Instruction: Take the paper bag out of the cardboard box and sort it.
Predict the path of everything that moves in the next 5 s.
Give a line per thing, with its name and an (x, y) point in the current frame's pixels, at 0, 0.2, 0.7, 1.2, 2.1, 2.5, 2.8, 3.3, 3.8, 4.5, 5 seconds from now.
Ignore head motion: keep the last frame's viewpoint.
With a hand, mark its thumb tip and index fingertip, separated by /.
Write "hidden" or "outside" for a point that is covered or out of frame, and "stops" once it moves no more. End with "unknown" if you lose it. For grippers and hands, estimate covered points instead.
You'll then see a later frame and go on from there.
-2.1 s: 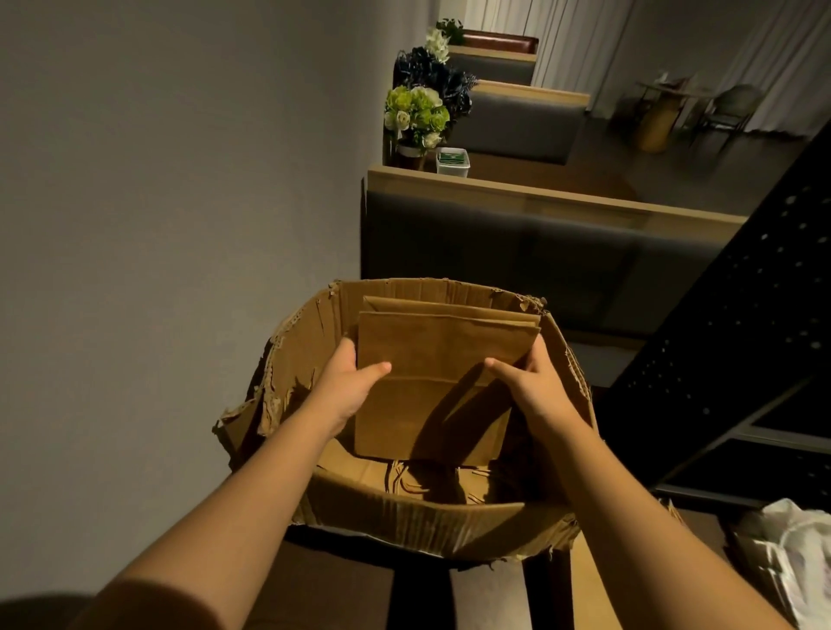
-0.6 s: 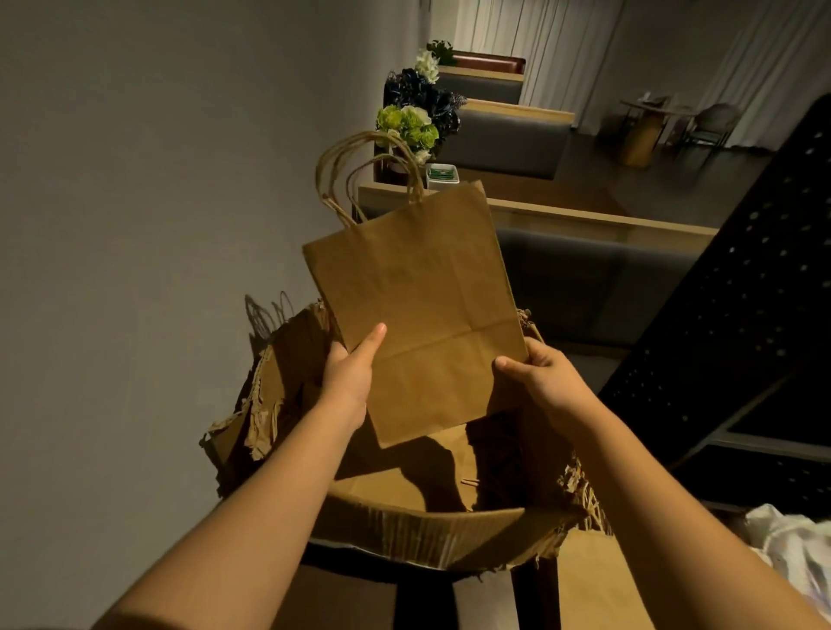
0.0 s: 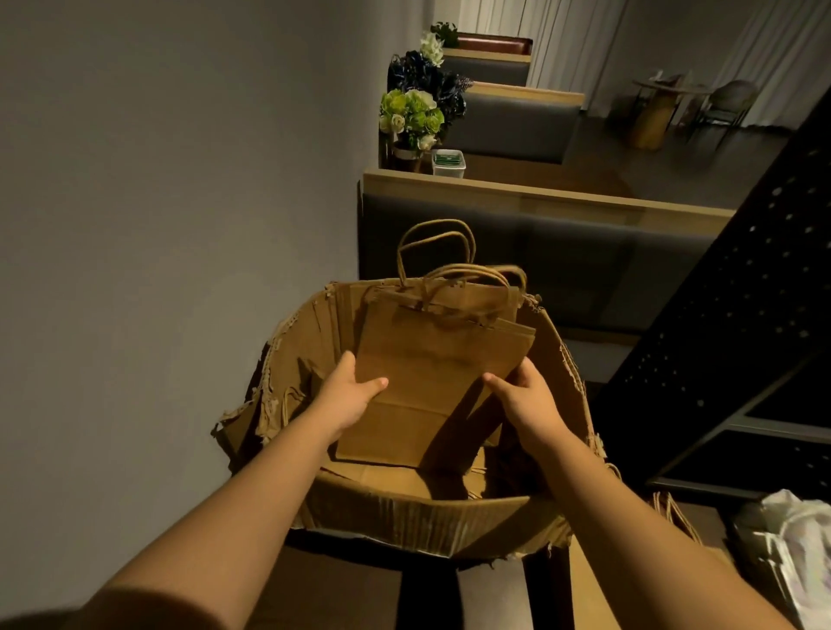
wide brown paper bags: (428, 383) (425, 386) (422, 375) (431, 380) (501, 316) (757, 419) outside outside outside outside outside
left hand: (386, 373)/(355, 349) (375, 356)/(341, 325) (373, 355)/(344, 329) (379, 377)/(353, 356) (421, 297)/(404, 267) (567, 344)/(550, 304) (709, 447)/(676, 397) outside outside outside outside
right hand: (487, 373)/(491, 348) (487, 365)/(490, 338) (475, 343)/(491, 312) (481, 386)/(488, 352) (552, 299)/(560, 276) (735, 366)/(751, 338) outside outside outside outside outside

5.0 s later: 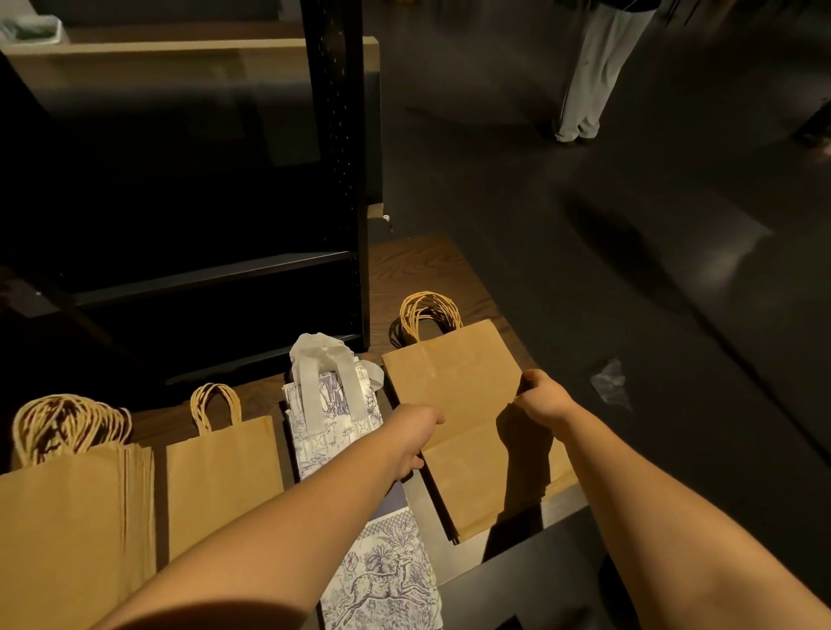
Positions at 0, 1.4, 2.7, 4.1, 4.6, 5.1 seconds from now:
wide brown paper bags: (475, 422) (367, 386) stops
left hand: (440, 418)/(420, 413) outside outside outside outside outside
right hand: (520, 403)/(524, 374) outside outside outside outside outside

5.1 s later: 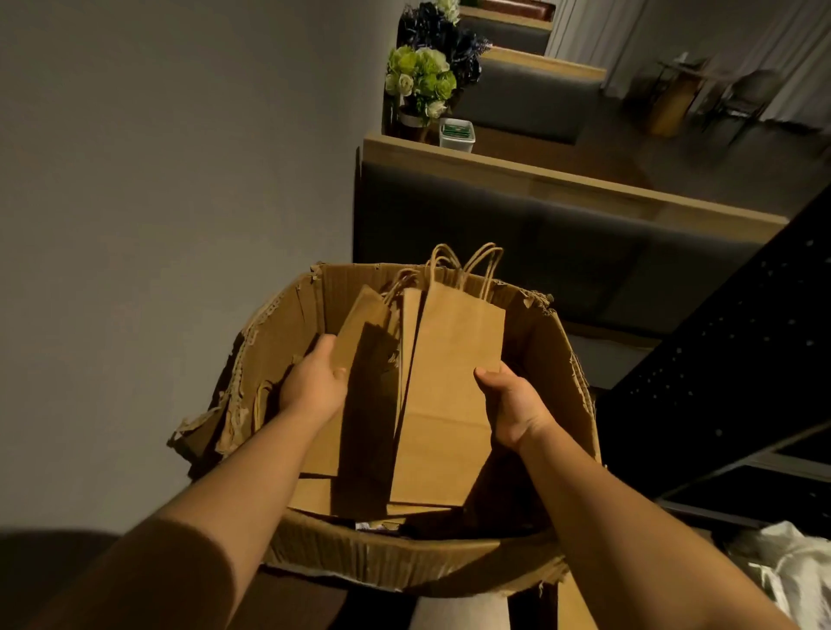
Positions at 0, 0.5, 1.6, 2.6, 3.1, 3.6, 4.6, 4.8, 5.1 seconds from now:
thick bunch of narrow brown paper bags: (435, 396) (432, 387) (431, 391) (508, 336) outside outside outside outside outside
left hand: (339, 364)/(337, 338) (424, 339)/(393, 308) (417, 369)/(385, 356) (483, 304)/(432, 253) (744, 455)/(680, 343) outside/(718, 580) outside/(643, 618) outside/(642, 612) outside/(638, 604)
right hand: (472, 373)/(465, 356) (465, 366)/(476, 338) (453, 393)/(449, 360) (533, 324)/(546, 288) (810, 480)/(829, 420) outside outside outside outside

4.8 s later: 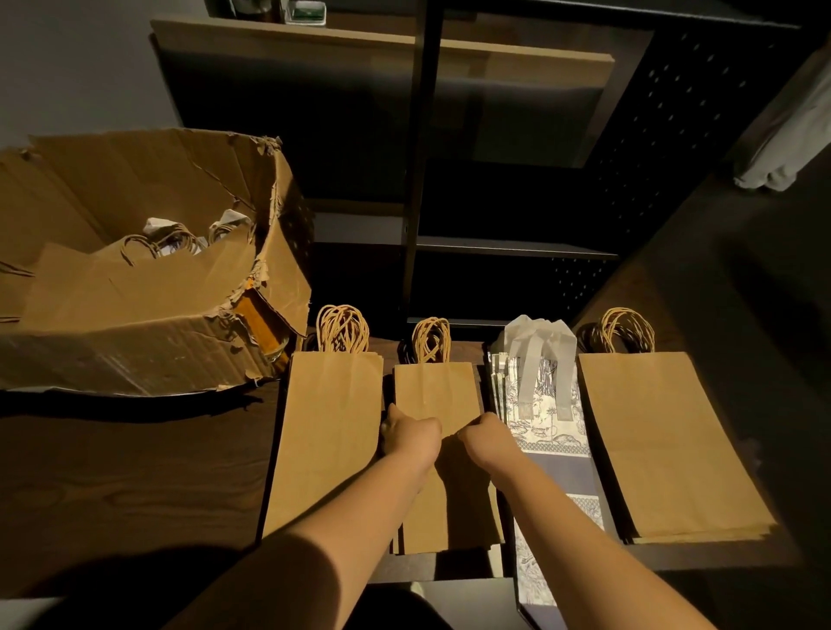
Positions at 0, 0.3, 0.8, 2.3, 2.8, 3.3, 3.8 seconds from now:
thin bunch of narrow brown paper bags: hidden hidden hidden (202, 299) (179, 303) (163, 283) (205, 287)
left hand: (431, 428)/(386, 403) (428, 428)/(383, 398) (449, 418)/(418, 360) (100, 272)/(113, 273) (120, 284)/(129, 274) (75, 213)/(81, 208) (94, 274)/(101, 262)
right hand: (468, 442)/(470, 439) (463, 439)/(465, 433) (469, 415)/(473, 401) (227, 286)/(258, 283) (220, 279)/(233, 283) (174, 255)/(187, 250) (219, 257)/(228, 256)

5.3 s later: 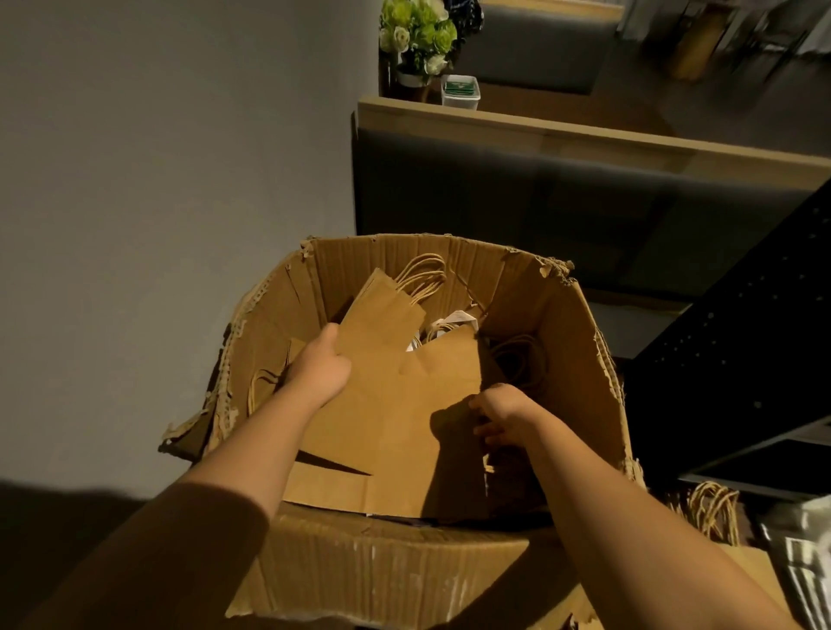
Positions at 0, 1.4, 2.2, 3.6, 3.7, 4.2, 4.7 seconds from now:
thin bunch of narrow brown paper bags: (361, 370) (619, 353) outside outside outside outside outside
left hand: (339, 355)/(353, 341) (537, 271)/(515, 243) outside/(763, 542) outside/(705, 585) outside/(707, 583) outside/(701, 569) (815, 615)/(823, 614)
right hand: (473, 407)/(476, 401) (641, 276)/(642, 261) outside outside outside outside outside/(829, 590)

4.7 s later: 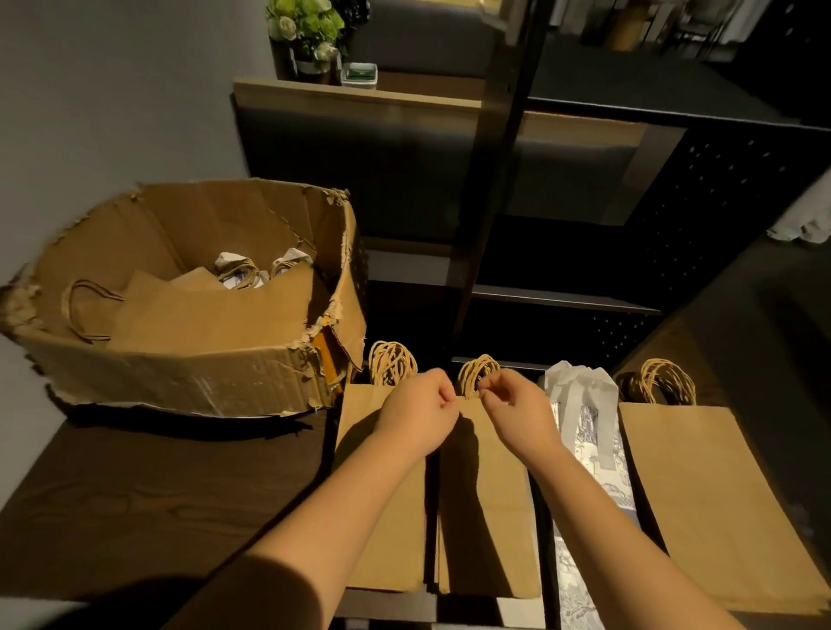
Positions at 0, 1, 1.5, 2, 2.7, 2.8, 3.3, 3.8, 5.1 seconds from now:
loose wide brown paper bags: (214, 318) (214, 318) (218, 340) (215, 340) (231, 295) (229, 303) (233, 318) (176, 259) (181, 250)
left hand: (450, 399)/(455, 397) (168, 299)/(176, 300) (145, 304)/(160, 278) (147, 300)/(156, 289) (169, 287)/(172, 285) (178, 291)/(180, 292) (182, 307)/(190, 303) (167, 220)/(185, 193) (124, 219)/(143, 199)
right hand: (486, 392)/(479, 391) (241, 301)/(263, 294) (285, 328)/(300, 333) (276, 330)/(271, 328) (306, 306)/(309, 301) (308, 304)/(309, 301) (291, 329)/(300, 343) (242, 260)/(262, 199) (239, 239)/(222, 235)

